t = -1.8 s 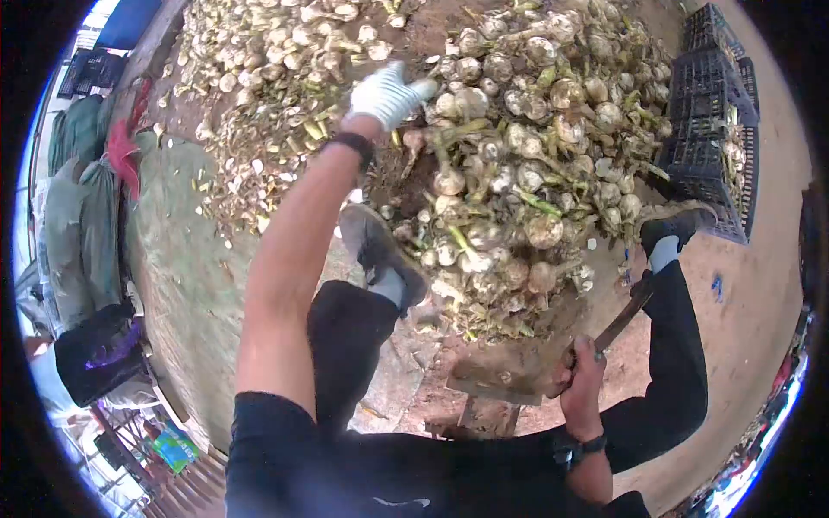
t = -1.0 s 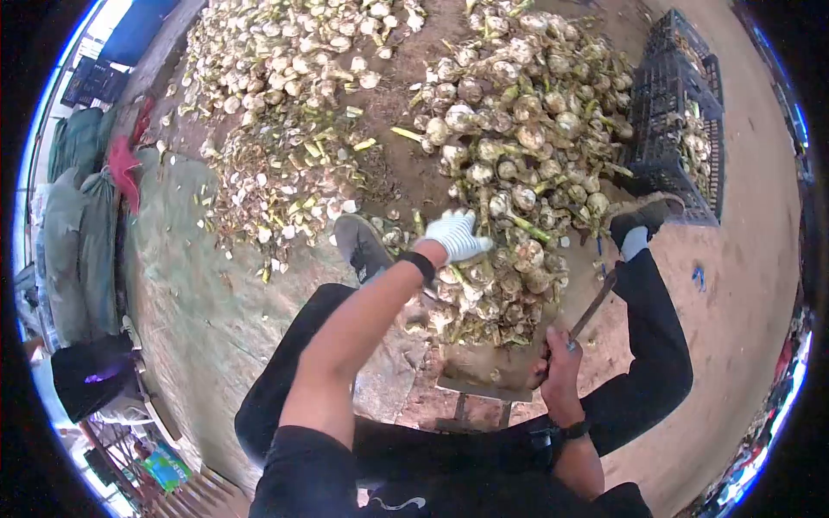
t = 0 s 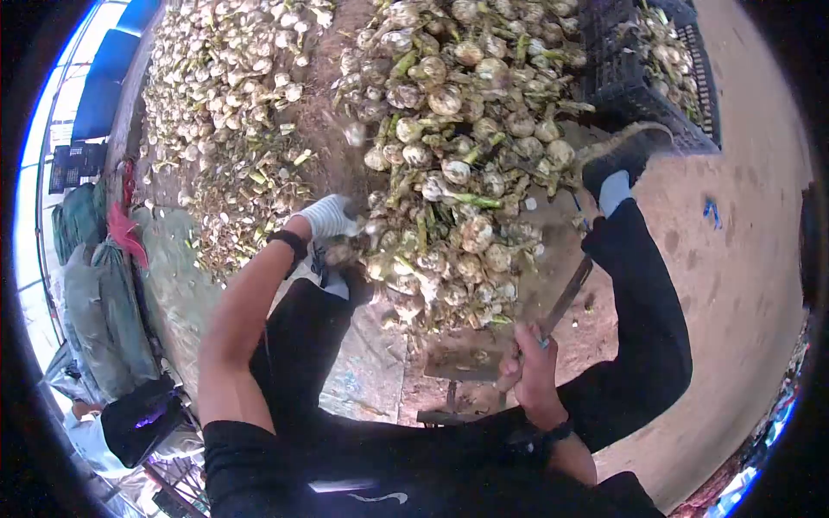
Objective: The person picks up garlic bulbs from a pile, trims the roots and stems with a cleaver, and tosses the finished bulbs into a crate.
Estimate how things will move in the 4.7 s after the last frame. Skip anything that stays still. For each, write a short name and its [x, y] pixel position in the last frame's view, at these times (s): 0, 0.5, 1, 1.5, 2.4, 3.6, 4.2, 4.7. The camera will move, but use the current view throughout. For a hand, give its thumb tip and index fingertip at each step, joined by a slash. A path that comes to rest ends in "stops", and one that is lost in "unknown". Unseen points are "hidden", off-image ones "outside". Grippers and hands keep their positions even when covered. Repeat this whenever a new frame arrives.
steel cleaver: [566, 298] [579, 298] [580, 297] [549, 313] [544, 406] [501, 362] [530, 364] [458, 374]
garlic bulb: hidden hidden hidden hidden [436, 427] [420, 438] [381, 399] [392, 377]
left hand: [361, 224]/[356, 208] [368, 178]/[374, 176] [446, 75]/[433, 56] [369, 261]/[358, 246] [452, 451]/[445, 408] [432, 459]/[437, 432] [382, 430]/[393, 381] [374, 372]/[389, 352]
right hand: [519, 326]/[521, 330] [527, 339]/[525, 345] [527, 334]/[525, 346] [507, 337]/[506, 349] [485, 443]/[480, 429] [491, 408]/[499, 398] [459, 409]/[466, 404] [439, 420]/[447, 422]

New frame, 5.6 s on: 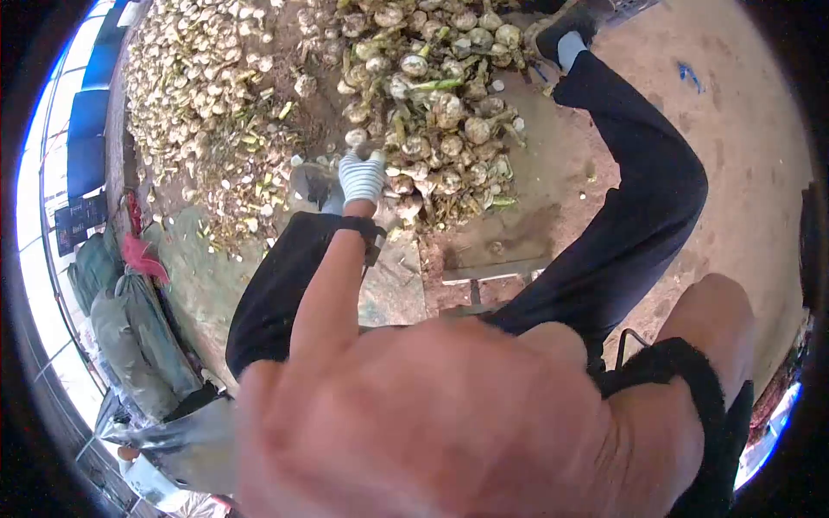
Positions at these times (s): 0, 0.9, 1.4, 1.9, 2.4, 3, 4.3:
steel cleaver: [181, 447] [498, 103] [509, 98] [501, 124] [429, 238] [481, 187] [449, 197]
garlic bulb: hidden [433, 144] [448, 153] [468, 213] [423, 192] [407, 212] [339, 199]
left hand: [378, 150]/[375, 142] [433, 157]/[392, 141] [434, 183]/[424, 166] [498, 237]/[472, 189] [456, 252]/[441, 200] [444, 245]/[438, 205] [313, 181]/[345, 179]
right hand: [430, 395]/[443, 372] [507, 169]/[519, 175] [487, 152]/[485, 165] [490, 219]/[499, 205] [470, 275]/[489, 250] [500, 241]/[505, 231] [450, 243]/[454, 252]

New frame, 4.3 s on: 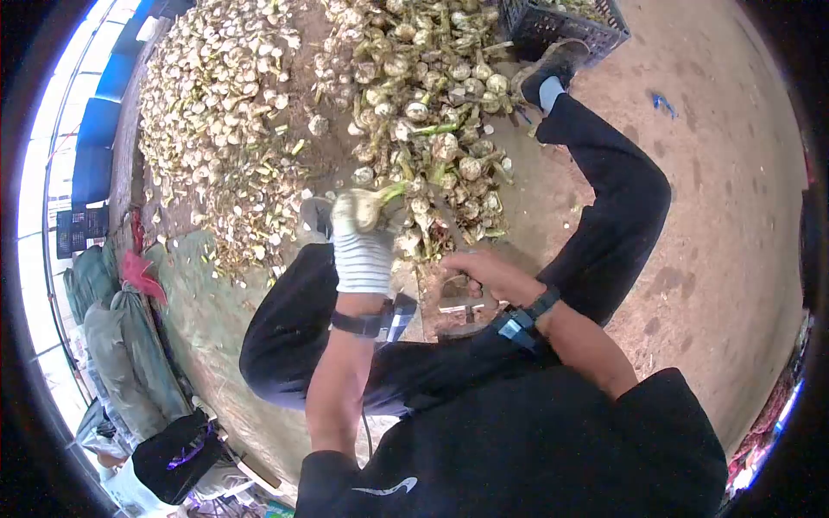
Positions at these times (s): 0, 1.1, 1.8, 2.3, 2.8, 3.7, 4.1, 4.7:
steel cleaver: [447, 220] [457, 124] [431, 240] [423, 246] [470, 201] [453, 181] [480, 160] [423, 120]
garlic bulb: hidden [403, 175] [430, 210] [420, 218] [342, 209] [358, 202] [244, 148] hidden
left hand: [342, 193]/[367, 195] [427, 195]/[394, 153] [448, 250]/[430, 204] [447, 249]/[426, 202] [354, 221]/[342, 179] [361, 194]/[365, 183] [231, 196]/[259, 170] [331, 173]/[352, 171]
right hand: [448, 259]/[452, 268] [432, 162]/[447, 196] [467, 263]/[485, 249] [463, 267]/[473, 255] [486, 237]/[493, 239] [438, 238]/[447, 242] [463, 204]/[473, 223] [438, 152]/[447, 153]

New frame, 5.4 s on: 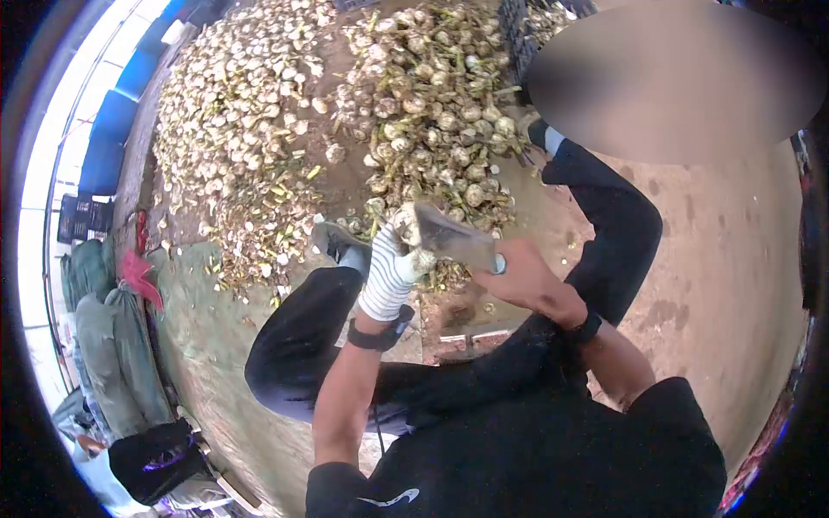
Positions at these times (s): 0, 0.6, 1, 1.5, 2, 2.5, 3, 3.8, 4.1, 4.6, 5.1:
steel cleaver: [453, 240] [422, 274] [491, 236] [493, 167] [447, 253] [399, 189] [407, 212] [457, 214] [420, 261] [462, 227] [488, 230]
garlic bulb: [407, 227] [423, 239] [417, 256] [379, 214] [379, 212] [205, 76] hidden hidden hidden hidden hidden
garlic bulb: hidden hidden hidden hidden hidden hidden hidden [421, 233] [419, 235] [417, 237] [404, 229]
left hand: [434, 245]/[426, 214] [407, 263]/[403, 229] [426, 255]/[429, 235] [352, 214]/[380, 203] [364, 203]/[384, 199] [266, 194]/[295, 177] [326, 203]/[341, 195] [437, 244]/[430, 220] [420, 260]/[421, 241] [437, 255]/[427, 221] [374, 219]/[401, 209]
right hand: [478, 269]/[484, 259] [467, 293]/[470, 281] [496, 264]/[502, 266] [461, 219]/[465, 231] [452, 285]/[457, 301] [421, 216]/[431, 214] [428, 239]/[434, 233] [482, 246]/[488, 242] [462, 285]/[475, 273] [480, 260]/[489, 264] [479, 267]/[490, 273]

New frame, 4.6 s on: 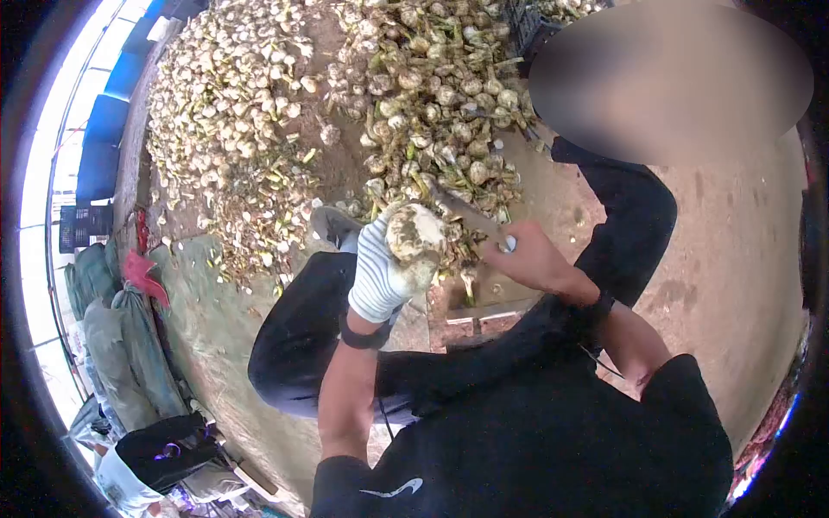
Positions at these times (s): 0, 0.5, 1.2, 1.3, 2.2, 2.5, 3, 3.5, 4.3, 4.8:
steel cleaver: [466, 214] [494, 214] [500, 176] [459, 212] [500, 197] [496, 201] [508, 155] [430, 271] [481, 189] [505, 184]
garlic bulb: [416, 232] [401, 223] [386, 206] [386, 204] hidden hidden hidden hidden hidden hidden
garlic bulb: hidden hidden hidden hidden hidden [418, 246] [450, 215] [433, 237] [397, 204] [401, 219]
left hand: [439, 251]/[427, 213] [367, 215]/[398, 199] [387, 202]/[391, 188] [387, 200]/[392, 189] [425, 253]/[399, 246] [422, 257]/[407, 254] [482, 236]/[458, 192] [449, 277]/[424, 214] [372, 216]/[411, 190] [406, 214]/[409, 209]
right hand: [486, 250]/[495, 253] [485, 256]/[497, 259] [471, 222]/[474, 239] [461, 254]/[470, 273] [482, 240]/[486, 248] [480, 238]/[489, 255] [482, 218]/[482, 207] [477, 294]/[488, 278] [457, 248]/[466, 259] [476, 232]/[482, 252]

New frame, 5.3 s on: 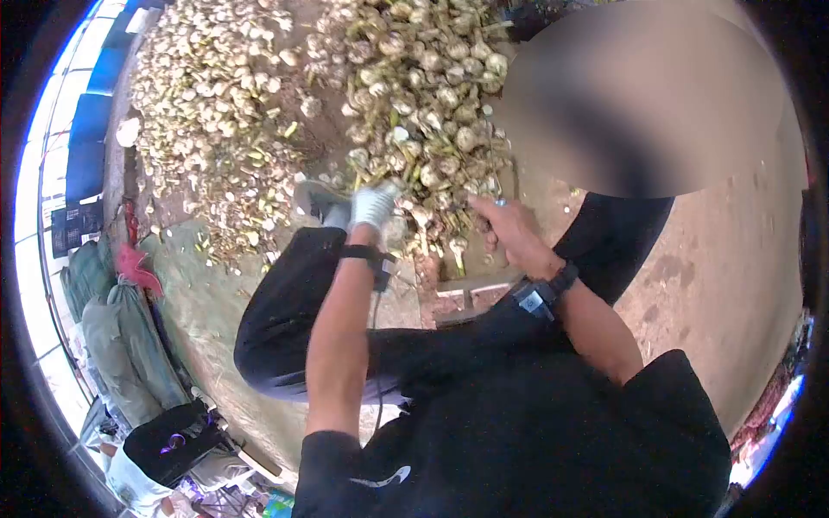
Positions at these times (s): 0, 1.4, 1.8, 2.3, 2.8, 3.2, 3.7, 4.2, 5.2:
steel cleaver: [501, 168] [441, 233] [444, 200] [470, 165] [502, 165] [492, 160] [505, 144] [460, 194] [470, 156]
garlic bulb: hidden [413, 217] [385, 188] [374, 185] [95, 144] hidden hidden hidden hidden
garlic bulb: hidden hidden hidden hidden hidden hidden [442, 189] [429, 209] [370, 178]
left hand: [387, 189]/[384, 188] [440, 244]/[428, 216] [381, 196]/[388, 170] [379, 182]/[383, 179] [348, 149]/[349, 154] [417, 193]/[413, 201] [433, 213]/[416, 192] [450, 228]/[440, 193] [358, 181]/[377, 164]
right hand: [474, 202]/[480, 223] [462, 261]/[472, 252] [433, 239]/[442, 243] [445, 219]/[450, 231] [474, 200]/[479, 220] [471, 198]/[479, 213] [468, 190]/[458, 190] [482, 229]/[495, 225] [431, 215]/[441, 222]

